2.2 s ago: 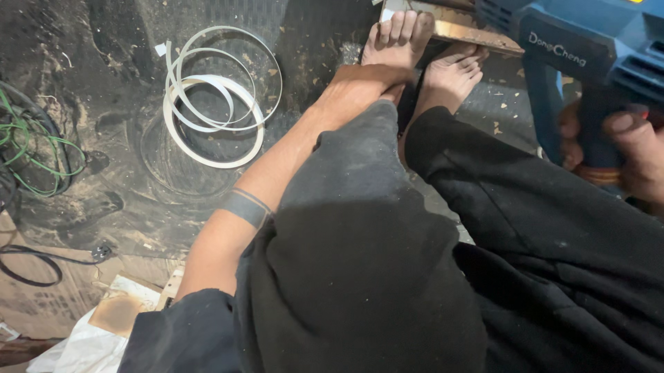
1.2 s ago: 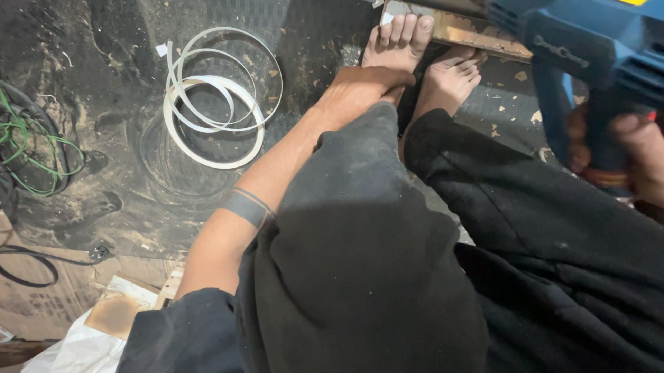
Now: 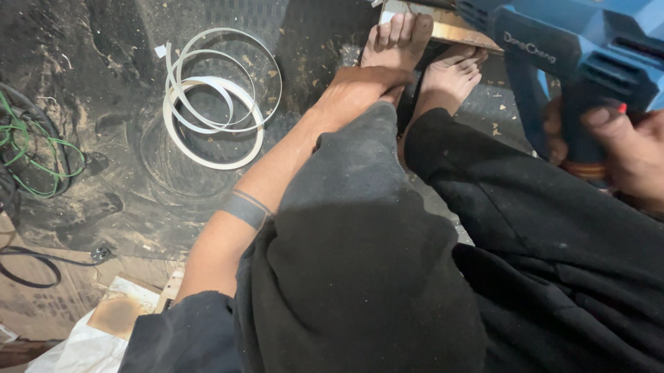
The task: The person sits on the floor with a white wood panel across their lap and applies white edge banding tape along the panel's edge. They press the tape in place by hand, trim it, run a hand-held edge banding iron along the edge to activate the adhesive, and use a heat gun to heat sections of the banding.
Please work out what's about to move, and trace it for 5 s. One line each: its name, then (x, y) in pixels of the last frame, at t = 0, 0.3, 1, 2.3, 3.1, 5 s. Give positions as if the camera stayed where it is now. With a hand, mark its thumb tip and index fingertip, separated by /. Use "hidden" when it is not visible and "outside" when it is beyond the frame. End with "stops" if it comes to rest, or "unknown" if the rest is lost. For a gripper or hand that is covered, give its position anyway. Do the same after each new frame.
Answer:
blue heat gun: (569, 62) (592, 63) (586, 76) (511, 140) stops
left hand: (399, 91)/(410, 78) (399, 91)/(414, 79) (397, 93)/(408, 79) (461, 37)/outside (474, 42)/outside (358, 29)/outside
right hand: (579, 116)/(562, 125) (604, 118)/(574, 125) (614, 124)/(570, 132) outside/(649, 70) outside unknown

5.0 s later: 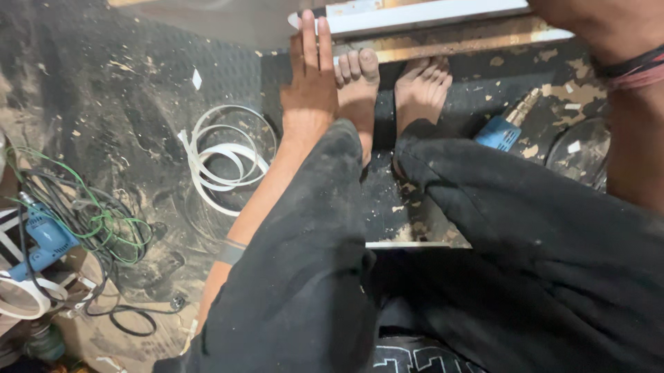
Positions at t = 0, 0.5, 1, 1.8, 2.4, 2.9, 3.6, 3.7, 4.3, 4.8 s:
laminated particleboard panel: hidden outside (391, 8) (391, 2) (402, 8) (399, 10) (412, 3) outside outside outside
left hand: (325, 73)/(318, 19) outside unknown

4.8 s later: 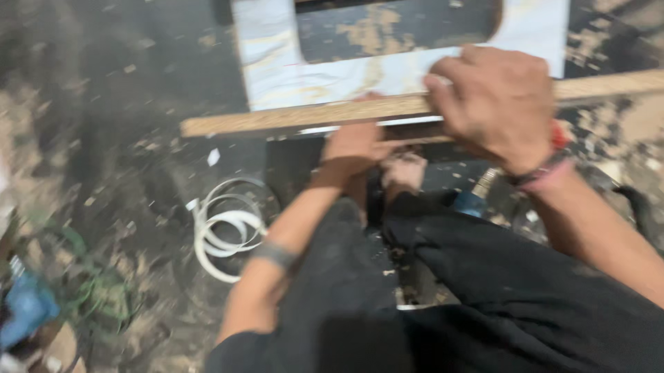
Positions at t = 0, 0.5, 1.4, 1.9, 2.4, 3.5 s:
white edge banding strip: (234, 216) (234, 216) (159, 213) (152, 244) (138, 310) (215, 108)
laminated particleboard panel: (415, 114) (375, 106) (372, 117) stops
left hand: (401, 143)/(374, 96) (284, 203)/(280, 187) (93, 198)/(91, 189) unknown
right hand: (431, 77)/(445, 87) (456, 90)/(451, 51) unknown

